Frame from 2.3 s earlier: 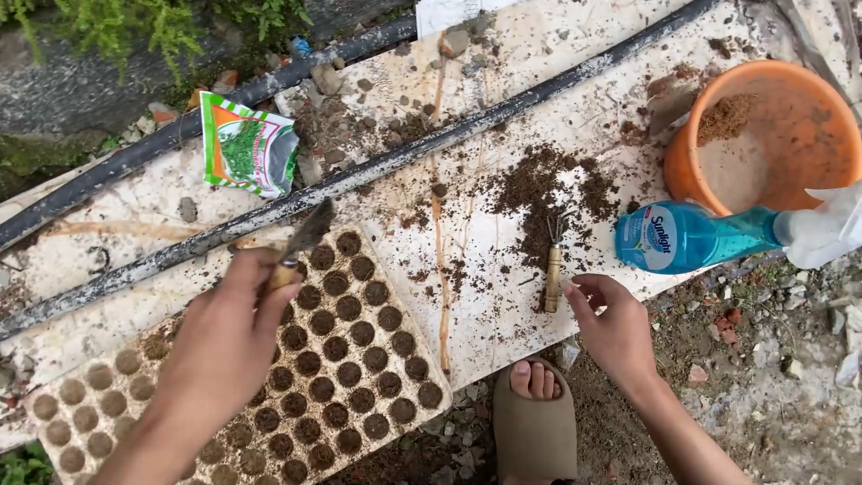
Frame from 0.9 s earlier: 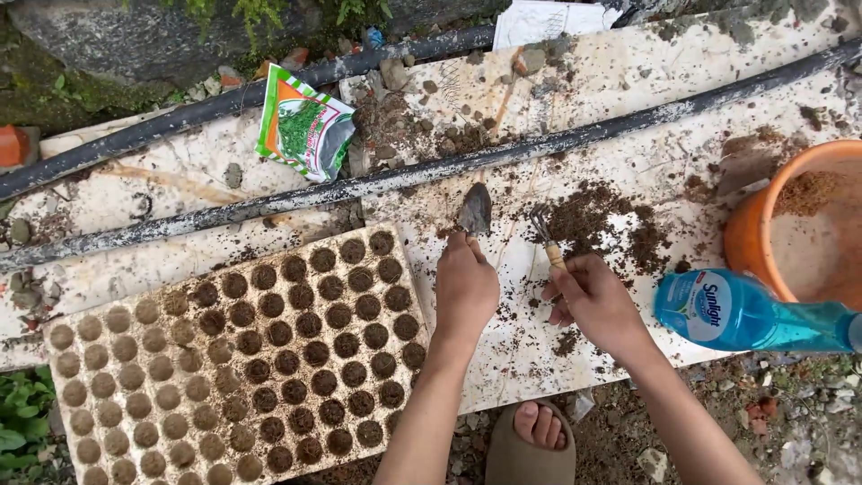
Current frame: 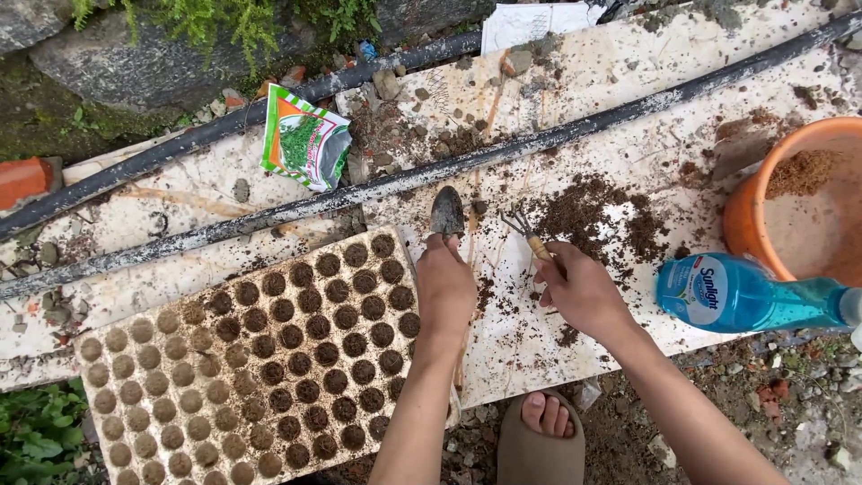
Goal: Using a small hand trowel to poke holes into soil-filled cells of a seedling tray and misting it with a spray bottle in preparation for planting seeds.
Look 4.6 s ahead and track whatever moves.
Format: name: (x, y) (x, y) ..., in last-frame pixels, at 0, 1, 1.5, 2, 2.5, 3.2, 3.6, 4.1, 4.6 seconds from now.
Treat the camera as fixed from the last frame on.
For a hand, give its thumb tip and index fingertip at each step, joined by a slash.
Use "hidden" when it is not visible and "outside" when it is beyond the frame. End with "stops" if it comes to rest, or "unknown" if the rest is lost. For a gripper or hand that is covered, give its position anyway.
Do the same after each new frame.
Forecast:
small hand trowel with wooden handle: (446, 226) (424, 248) (426, 246) (428, 223) (432, 227) (425, 199) (489, 216) (487, 215) (468, 206)
small hand rake with wooden handle: (535, 244) (509, 236) (499, 241) (497, 241) (490, 247) (512, 256) (523, 270) (521, 261) (508, 246)
left hand: (451, 247)/(452, 250) (433, 270)/(439, 272) (433, 270)/(439, 270) (435, 251)/(437, 249) (437, 254)/(439, 251) (448, 227)/(437, 218) (468, 238)/(453, 208) (496, 228)/(473, 194) (466, 231)/(445, 194)
right hand: (543, 265)/(548, 253) (512, 251)/(512, 231) (504, 258)/(501, 238) (507, 262)/(503, 242) (496, 271)/(494, 253) (522, 282)/(515, 256) (538, 293)/(522, 268) (534, 289)/(519, 262) (516, 270)/(503, 248)

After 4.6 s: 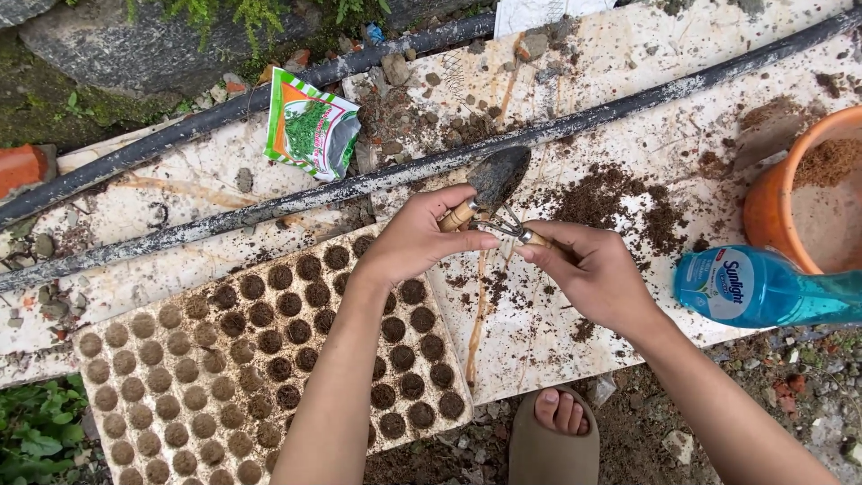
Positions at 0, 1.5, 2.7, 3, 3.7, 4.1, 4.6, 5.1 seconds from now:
small hand trowel with wooden handle: (483, 193) (407, 187) (431, 192) (505, 188) (532, 190) (498, 174) (465, 195) (450, 208)
small hand rake with wooden handle: (525, 234) (516, 226) (553, 238) (572, 259) (587, 261) (607, 251) (566, 203) (545, 208)
left hand: (483, 219)/(458, 180) (443, 203)/(429, 203) (452, 210)/(450, 206) (533, 217)/(526, 207) (578, 210)/(566, 217) (551, 214)/(542, 183) (472, 225)/(469, 222) (458, 237)/(454, 229)
right hand: (533, 260)/(520, 237) (514, 238)/(502, 214) (560, 236)/(539, 230) (581, 253)/(560, 250) (598, 256)/(567, 242) (616, 238)/(575, 229) (580, 235)/(563, 214) (537, 223)/(536, 208)

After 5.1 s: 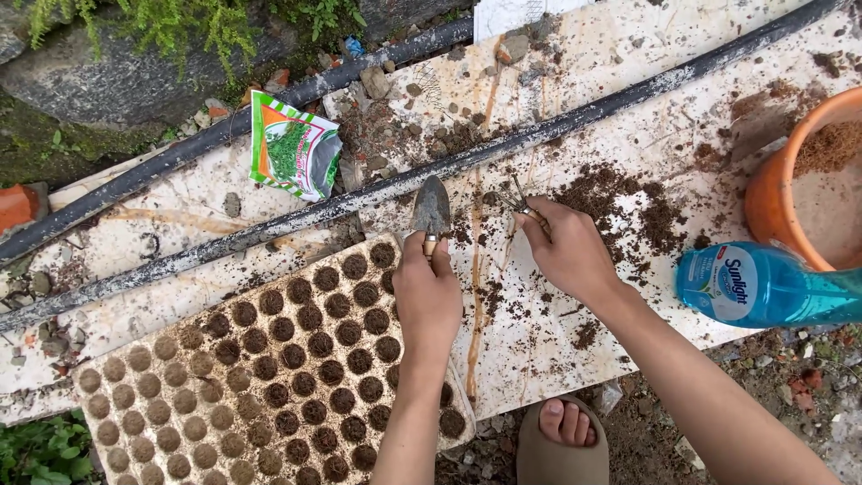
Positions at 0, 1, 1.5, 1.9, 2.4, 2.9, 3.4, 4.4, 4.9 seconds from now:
small hand trowel with wooden handle: (431, 221) (438, 222) (437, 220) (462, 225) (488, 215) (541, 233) (580, 249) (415, 332) (113, 428)
small hand rake with wooden handle: (529, 214) (526, 217) (522, 213) (529, 212) (613, 245) (677, 255) (655, 253) (606, 366) (550, 351)
left hand: (440, 251)/(437, 242) (447, 249)/(446, 244) (447, 251)/(444, 242) (467, 255)/(460, 248) (490, 235)/(487, 247) (533, 260)/(517, 248) (590, 264)/(582, 269) (411, 363)/(404, 357) (107, 457)/(107, 471)
right hand: (522, 230)/(521, 214) (516, 222)/(515, 211) (517, 229)/(519, 218) (527, 224)/(524, 213) (615, 257)/(619, 249) (677, 267)/(677, 258) (658, 265)/(653, 255) (608, 342)/(578, 365) (543, 335)/(535, 337)

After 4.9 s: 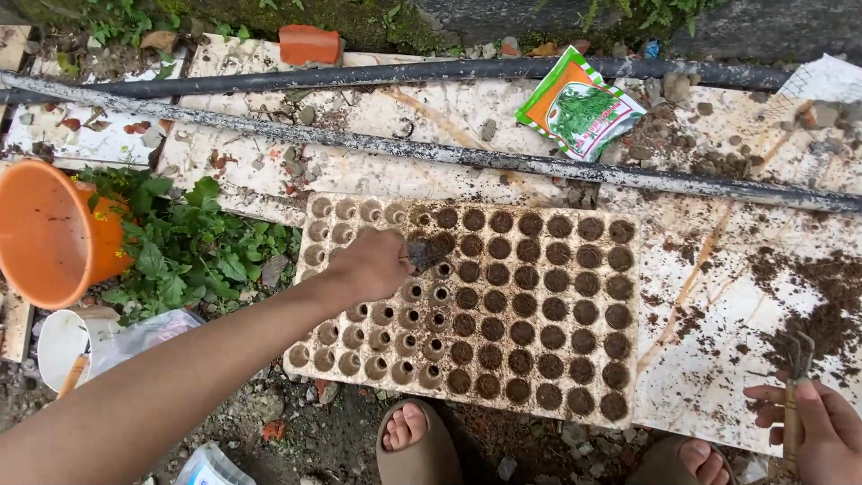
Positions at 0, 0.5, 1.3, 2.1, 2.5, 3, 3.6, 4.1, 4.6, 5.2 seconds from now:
small hand trowel with wooden handle: (423, 252) (422, 235) (345, 220) (412, 239) (416, 238) (432, 235) (726, 246) (807, 186) outside outside
small hand rake with wooden handle: (793, 397) (798, 376) (732, 364) (613, 278) (718, 280) (732, 326) (703, 319) stops
green and orange seed packet: (580, 108) (580, 108) (580, 108) (580, 108) (580, 108) (580, 108) (580, 108) (580, 108) (651, 102) outside
left hand: (409, 271)/(402, 282) (367, 259)/(391, 248) (367, 244)/(367, 228) (439, 237)/(437, 221) (440, 239)/(437, 222) (456, 238)/(453, 223) (751, 264)/(726, 263) (709, 179)/(675, 149) (649, 135)/(668, 116) outside
right hand: (803, 379)/(776, 379) (791, 349)/(769, 353) (740, 360)/(739, 346) (601, 276)/(590, 261) (717, 269)/(711, 269) (723, 303)/(720, 304) (701, 284)/(674, 269) (797, 189)/(747, 206) outside/(849, 193) unknown

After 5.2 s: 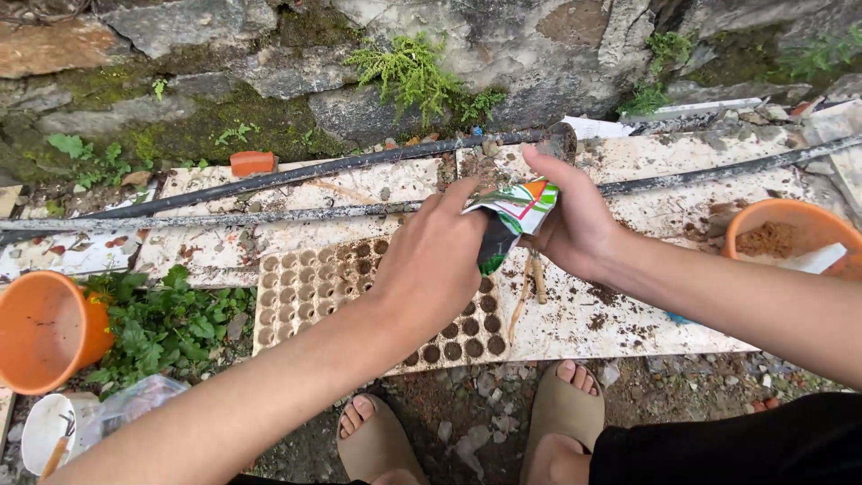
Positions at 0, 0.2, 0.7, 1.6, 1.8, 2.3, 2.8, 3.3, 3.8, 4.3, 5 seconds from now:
small hand trowel with wooden handle: (551, 168) (549, 194) (521, 203) (494, 201) (506, 185) (513, 180) (487, 206) (479, 214) (482, 213) (499, 211) (583, 270)
green and orange seed packet: (512, 216) (505, 227) (489, 223) (467, 213) (470, 194) (420, 175) (420, 188) stops
left hand: (447, 256)/(476, 236) (441, 257)/(461, 254) (450, 242)/(454, 248) (411, 232)/(413, 244) (421, 197)/(422, 208) (396, 170)/(399, 171) (321, 224)/(334, 227) (339, 262)/(348, 265) (338, 265)/(354, 266) (335, 261)/(348, 259) (331, 290)/(354, 272)
right hand: (523, 149)/(507, 180) (519, 186)/(513, 200) (496, 193)/(502, 201) (470, 195)/(464, 206) (476, 165)/(484, 182) (502, 156)/(507, 188) (473, 191)/(484, 203) (461, 199)/(472, 211) (463, 200)/(479, 210) (489, 204)/(484, 210) (577, 263)/(574, 279)

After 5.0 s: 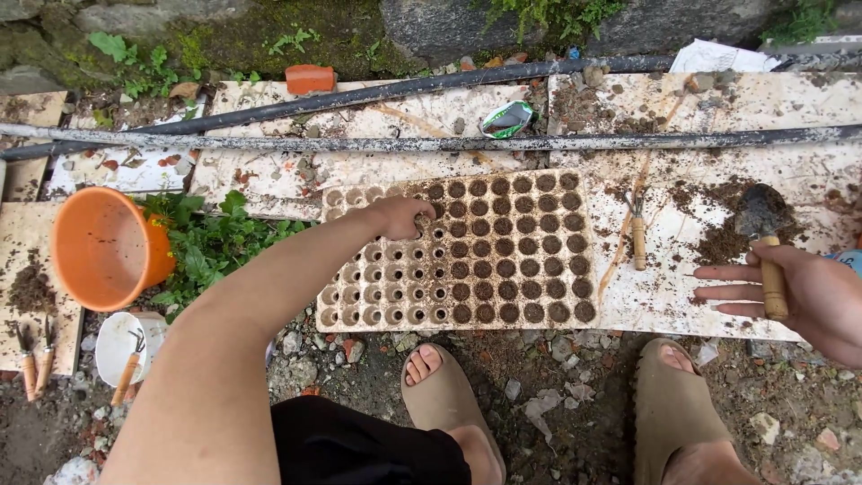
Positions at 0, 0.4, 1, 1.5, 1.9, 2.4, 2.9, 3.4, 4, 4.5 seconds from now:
small hand trowel with wooden handle: (768, 249) (729, 236) (765, 240) (756, 258) (717, 255) (716, 263) (740, 246) (749, 242) (679, 228) (417, 207)
left hand: (411, 236)/(435, 218) (427, 237)/(438, 218) (462, 210)/(459, 200) (767, 283)/(781, 322) (717, 255)/(723, 263) (720, 271)/(720, 290) (751, 256)/(744, 270) (754, 250)/(746, 263) (671, 237)/(660, 257) (418, 215)/(415, 240)
right hand: (758, 240)/(749, 260) (722, 228)/(699, 239) (756, 230)/(723, 252) (764, 265)/(731, 292) (726, 259)/(707, 279) (808, 229)/(793, 216) (789, 224)/(770, 202) (812, 231)/(804, 210) (765, 222)/(753, 215) (727, 264)/(719, 261)

